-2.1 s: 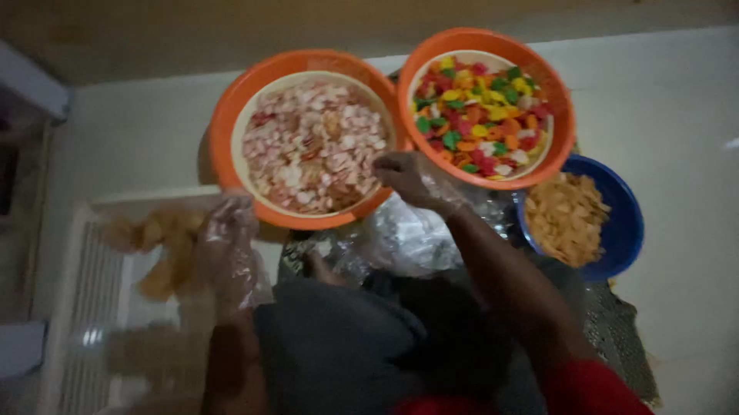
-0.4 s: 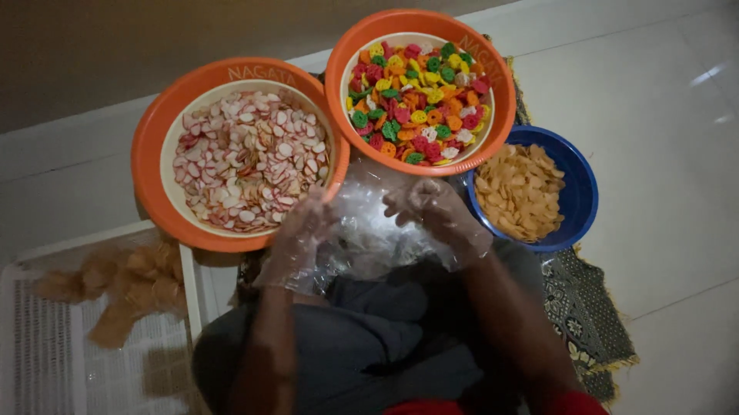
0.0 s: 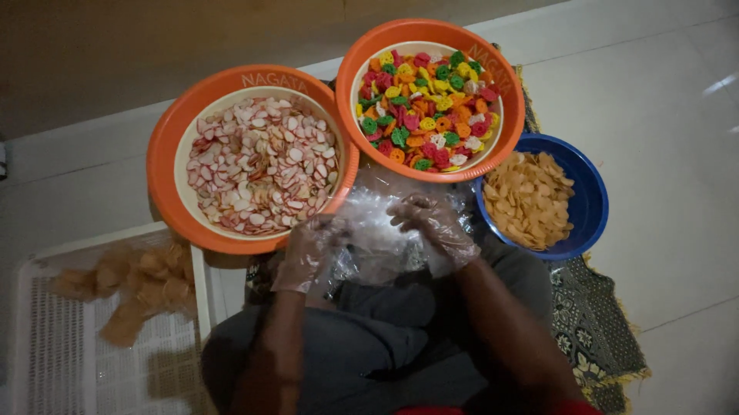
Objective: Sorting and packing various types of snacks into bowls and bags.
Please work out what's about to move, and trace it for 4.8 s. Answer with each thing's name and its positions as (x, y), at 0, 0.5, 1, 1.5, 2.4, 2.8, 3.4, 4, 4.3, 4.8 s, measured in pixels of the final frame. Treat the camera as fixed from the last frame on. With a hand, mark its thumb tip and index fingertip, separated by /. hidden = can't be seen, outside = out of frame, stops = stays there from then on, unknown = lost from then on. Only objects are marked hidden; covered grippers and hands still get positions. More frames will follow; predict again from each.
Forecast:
small clear plastic snack bag: (360, 231) (355, 233) (373, 225) (417, 209) (493, 200) (497, 197) (491, 201) (486, 203) (496, 204) (500, 210)
left hand: (343, 224)/(341, 218) (346, 227)/(339, 224) (364, 218)/(360, 224) (422, 215)/(419, 217) (483, 199)/(481, 191) (495, 187)/(492, 187) (484, 189)/(482, 197) (480, 193)/(478, 202) (486, 193)/(485, 200) (493, 197)/(491, 204)
right hand: (394, 206)/(398, 208) (360, 228)/(370, 217) (383, 213)/(386, 210) (424, 208)/(424, 198) (527, 195)/(527, 179) (561, 189)/(552, 174) (518, 197)/(537, 192) (543, 200)/(542, 197) (567, 206)/(566, 194) (559, 202)/(558, 195)

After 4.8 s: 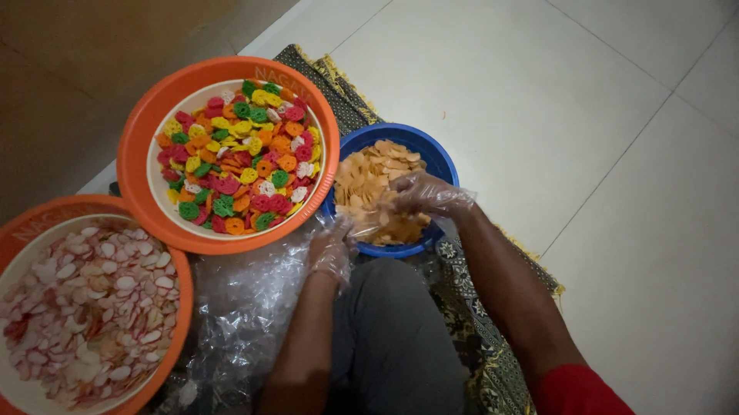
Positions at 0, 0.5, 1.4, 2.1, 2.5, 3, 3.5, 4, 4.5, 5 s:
small clear plastic snack bag: (361, 225) (366, 218) (370, 217) (364, 215) (364, 212) (358, 214) (352, 221) stops
left hand: (348, 217)/(352, 223) (366, 233)/(360, 213) (345, 214)/(354, 204) (333, 206)/(355, 204) (350, 203)/(358, 203) (347, 201)/(351, 201) (337, 206)/(347, 205) (332, 208)/(340, 207) (327, 207)/(340, 205) (330, 211)/(341, 212)
right hand: (391, 207)/(389, 199) (391, 205)/(387, 201) (385, 210)/(377, 207) (376, 203)/(376, 204) (374, 192)/(381, 195) (398, 153)/(396, 157) (381, 241)/(394, 228) (382, 231)/(382, 220) (388, 214)/(391, 209) (398, 208)/(403, 187)

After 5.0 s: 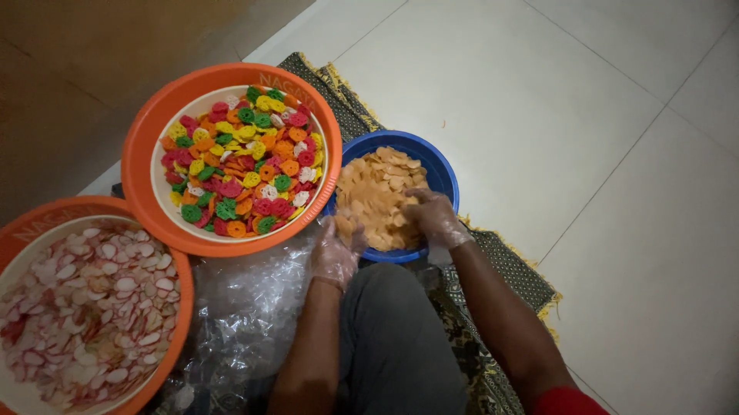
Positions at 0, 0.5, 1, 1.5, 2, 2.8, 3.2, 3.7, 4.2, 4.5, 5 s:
left hand: (332, 215)/(342, 215) (332, 213)/(340, 214) (356, 204)/(350, 207) (337, 208)/(344, 208) (342, 209)/(352, 211) (328, 217)/(337, 216) (329, 216)/(341, 215) (327, 218)/(336, 218) (329, 217)/(335, 215) (333, 217)/(336, 214) (341, 219)/(338, 212)
right hand: (399, 212)/(403, 192) (410, 181)/(413, 157) (378, 197)/(381, 184) (373, 206)/(376, 198) (341, 228)/(340, 217) (390, 212)/(402, 193) (362, 221)/(367, 208) (387, 212)/(392, 206) (407, 199)/(403, 186) (405, 199)/(395, 187) (390, 212)/(385, 212)

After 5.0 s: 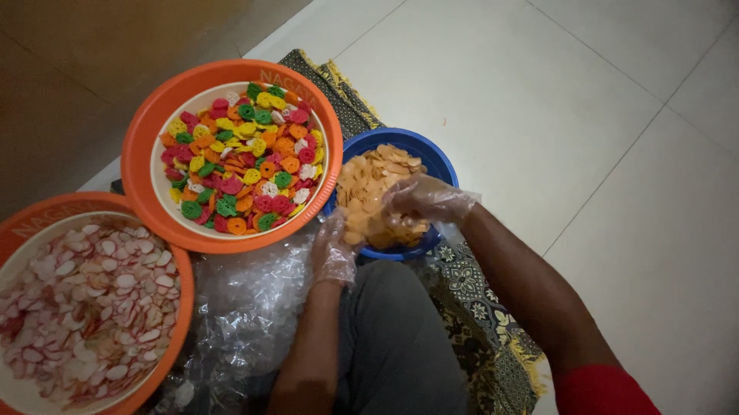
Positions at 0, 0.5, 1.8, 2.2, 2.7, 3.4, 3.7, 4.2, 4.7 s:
left hand: (342, 217)/(338, 210) (345, 215)/(342, 213) (353, 214)/(357, 214) (354, 206)/(363, 207) (346, 203)/(360, 204) (332, 215)/(341, 213) (341, 221)/(340, 215) (342, 217)/(337, 219) (344, 218)/(346, 218)
right hand: (391, 210)/(387, 210) (394, 198)/(394, 197) (383, 198)/(380, 199) (382, 207)/(382, 208) (370, 221)/(369, 221) (362, 219)/(364, 179) (354, 200)/(361, 200) (374, 231)/(379, 225) (408, 187)/(412, 180)

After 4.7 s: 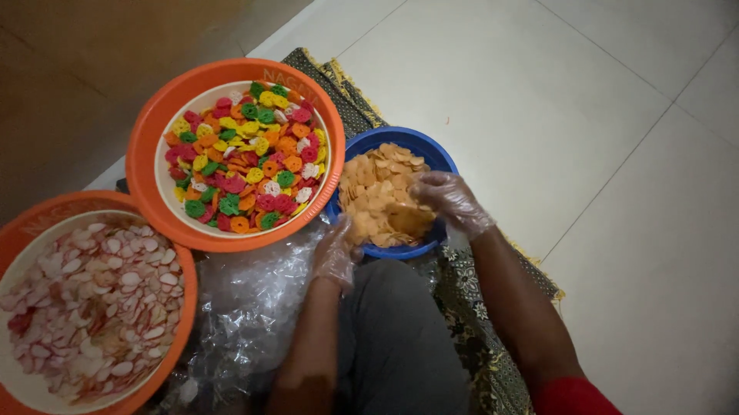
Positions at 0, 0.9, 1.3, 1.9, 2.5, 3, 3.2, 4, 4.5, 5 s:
left hand: (348, 217)/(349, 217) (363, 218)/(361, 220) (360, 213)/(356, 213) (337, 211)/(358, 210) (333, 205)/(351, 201) (336, 215)/(338, 210) (337, 218)/(341, 212) (343, 220)/(341, 216) (340, 221)/(339, 217) (344, 216)/(344, 213)
right hand: (412, 187)/(416, 179) (382, 221)/(373, 205) (379, 224)/(372, 204) (355, 239)/(354, 230) (366, 222)/(363, 215) (392, 242)/(399, 223) (397, 236)/(403, 225) (391, 229)/(393, 221) (401, 214)/(399, 207) (400, 175)/(411, 161)

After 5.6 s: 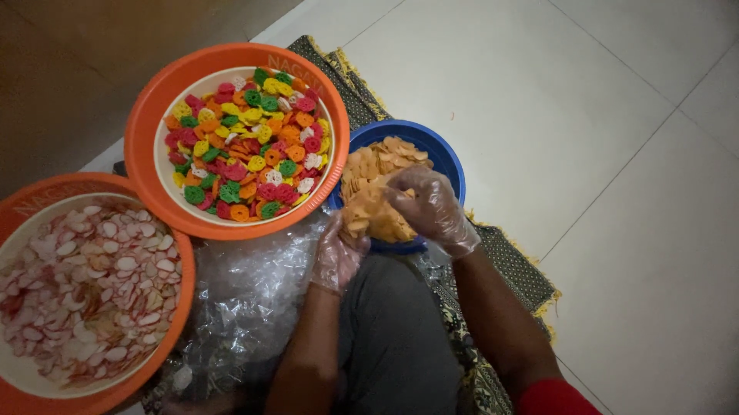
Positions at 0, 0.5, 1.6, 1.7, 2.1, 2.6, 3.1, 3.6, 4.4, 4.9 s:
small clear plastic snack bag: (357, 219) (348, 227) (353, 222) (352, 223) (350, 223) (355, 223) (351, 224) (343, 230) (350, 221) (347, 221)
left hand: (342, 208)/(347, 207) (342, 210)/(352, 208) (336, 220)/(339, 212) (337, 220)/(339, 211) (337, 216)/(333, 212) (341, 217)/(341, 210) (332, 212)/(334, 219) (341, 212)/(346, 211) (333, 215)/(343, 218) (326, 211)/(336, 212)
right hand: (378, 193)/(383, 188) (347, 247)/(348, 233) (368, 225)/(379, 222) (371, 225)/(378, 218) (400, 198)/(402, 188) (384, 198)/(385, 186) (362, 214)/(356, 199) (342, 235)/(338, 224) (367, 204)/(364, 199) (393, 214)/(402, 199)

